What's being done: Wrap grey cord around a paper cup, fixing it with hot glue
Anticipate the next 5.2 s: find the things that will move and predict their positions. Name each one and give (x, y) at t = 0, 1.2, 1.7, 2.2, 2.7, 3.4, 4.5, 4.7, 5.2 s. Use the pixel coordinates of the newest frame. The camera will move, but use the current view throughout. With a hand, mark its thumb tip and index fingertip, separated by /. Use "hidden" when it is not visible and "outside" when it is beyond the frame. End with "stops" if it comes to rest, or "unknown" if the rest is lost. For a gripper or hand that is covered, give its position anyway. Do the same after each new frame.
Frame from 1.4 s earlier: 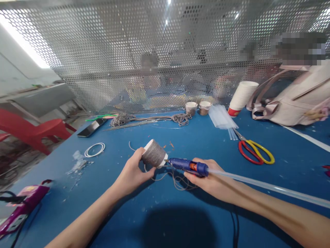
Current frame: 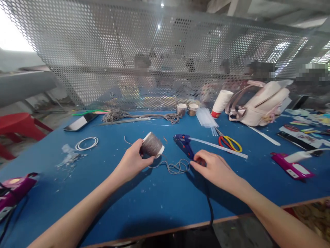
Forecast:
cord-wrapped paper cup: (152, 145) (157, 157) (157, 157) (158, 156) (158, 155) (158, 157) (157, 154) (157, 152) (146, 140)
loose grey cord: (175, 167) (170, 162) (170, 163) (170, 162) (171, 162) (174, 168) (171, 162) (170, 162) (171, 183)
left hand: (153, 156)/(146, 153) (160, 167)/(158, 153) (160, 167)/(159, 154) (159, 166)/(159, 153) (156, 164)/(158, 153) (153, 154)/(152, 161) (156, 163)/(156, 153) (159, 165)/(156, 154) (150, 151)/(141, 149)
right hand: (192, 161)/(196, 163) (169, 160)/(166, 163) (170, 162)/(169, 166) (170, 162)/(170, 164) (169, 162)/(170, 164) (165, 166)/(166, 157) (170, 159)/(166, 157) (172, 160)/(167, 158) (203, 208)/(200, 210)

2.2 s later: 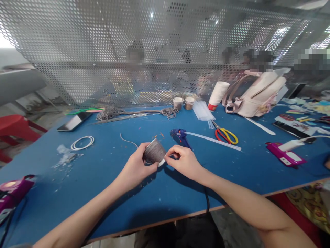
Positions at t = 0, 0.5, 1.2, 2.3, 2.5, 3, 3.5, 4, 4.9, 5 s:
cord-wrapped paper cup: (155, 152) (155, 151) (155, 153) (154, 150) (154, 148) (142, 137) (146, 141) (148, 142) stops
blue hot glue gun: (179, 137) (179, 137) (179, 137) (179, 137) (179, 137) (179, 137) (179, 135) (178, 157) (173, 164) (173, 164)
loose grey cord: (167, 158) (168, 158) (171, 163) (168, 158) (167, 158) (169, 177) stops
left hand: (156, 161)/(155, 149) (153, 161)/(155, 150) (149, 151)/(149, 158) (153, 159)/(153, 150) (156, 161)/(153, 150) (146, 147)/(137, 146) (152, 151)/(145, 147) stops
right hand: (167, 158)/(167, 160) (166, 157)/(167, 159) (162, 162)/(163, 152) (167, 154)/(163, 152) (169, 156)/(164, 154) (199, 200)/(197, 201) (176, 141)/(175, 140) (174, 163)/(180, 165) (172, 169)/(175, 170) (172, 169)/(175, 170)

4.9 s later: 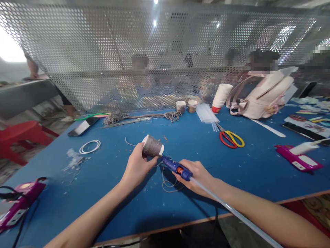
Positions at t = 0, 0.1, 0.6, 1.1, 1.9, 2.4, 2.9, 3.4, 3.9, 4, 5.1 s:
blue hot glue gun: (177, 168) (177, 168) (178, 167) (180, 164) (184, 159) (184, 159) (187, 155) (180, 163) (193, 131) (193, 127) (211, 137)
right hand: (176, 173)/(179, 174) (176, 173)/(179, 174) (178, 172)/(180, 173) (178, 170)/(181, 171) (180, 164)/(189, 169) (181, 164)/(189, 169) (183, 161)/(194, 169) (177, 170)/(187, 174) (187, 136)/(186, 143) (187, 131)/(186, 138) (205, 142)/(203, 149)

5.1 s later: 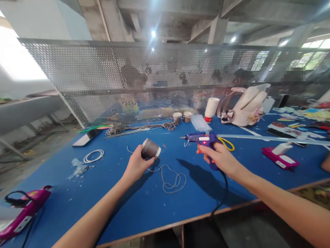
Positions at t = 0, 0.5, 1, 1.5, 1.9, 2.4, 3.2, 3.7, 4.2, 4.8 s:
cord-wrapped paper cup: (151, 149) (151, 146) (150, 146) (153, 151) (155, 151) (159, 156) (155, 162) hidden hidden (153, 151)
blue hot glue gun: (203, 141) (244, 104) (187, 121) (179, 141) stops
loose grey cord: (172, 180) (172, 180) (172, 180) (172, 180) (172, 180) (169, 184) (163, 173) (163, 173) (164, 174) (173, 180)
left hand: (154, 157)/(149, 152) (155, 154)/(148, 146) (153, 154)/(147, 149) (155, 158)/(151, 154) (156, 160)/(153, 155) (160, 166)/(157, 161) (153, 170)/(149, 163) unknown
right hand: (198, 145)/(198, 153) (232, 113)/(236, 123) (185, 127)/(186, 131) (181, 143)/(184, 144) (174, 157)/(177, 158) (168, 172)/(163, 160) (168, 183)/(161, 179) unknown

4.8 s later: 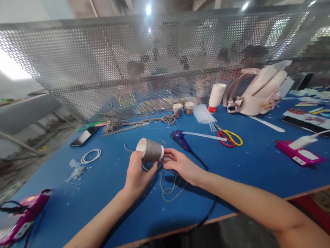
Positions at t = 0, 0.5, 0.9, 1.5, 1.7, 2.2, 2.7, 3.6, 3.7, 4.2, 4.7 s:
cord-wrapped paper cup: (150, 150) (152, 155) (156, 162) (156, 163) (157, 163) (155, 164) (155, 164) (155, 164) (157, 165) (162, 154) (163, 151)
loose grey cord: (171, 185) (175, 183) (178, 182) (178, 181) (178, 181) (179, 181) (180, 180) (180, 181) (180, 184) (180, 181) (180, 179)
left hand: (153, 160)/(147, 159) (155, 164)/(148, 151) (160, 170)/(155, 154) (161, 173)/(158, 158) (162, 171)/(157, 158) (160, 171)/(156, 160) (159, 172)/(155, 160) unknown
right hand: (165, 167)/(159, 154) (165, 168)/(165, 171) (167, 163)/(165, 168) (167, 164)/(167, 169) (167, 164)/(167, 168) (167, 164)/(167, 168) (168, 164)/(168, 167) (164, 173)/(163, 158) (162, 179)/(162, 159) (165, 167)/(164, 150) (168, 165)/(165, 147)

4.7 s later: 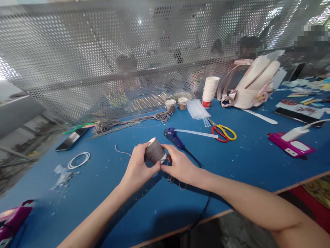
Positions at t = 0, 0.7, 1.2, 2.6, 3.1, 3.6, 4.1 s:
cord-wrapped paper cup: (155, 152) (146, 149) stops
blue hot glue gun: (173, 137) (172, 134) (177, 140) (172, 163) (174, 161) stops
left hand: (155, 160)/(152, 145) (151, 158)/(144, 144) stops
right hand: (161, 165)/(157, 147) (173, 140)/(173, 137) (177, 149)/(174, 149) (173, 167)/(175, 166) (173, 165)/(178, 167) stops

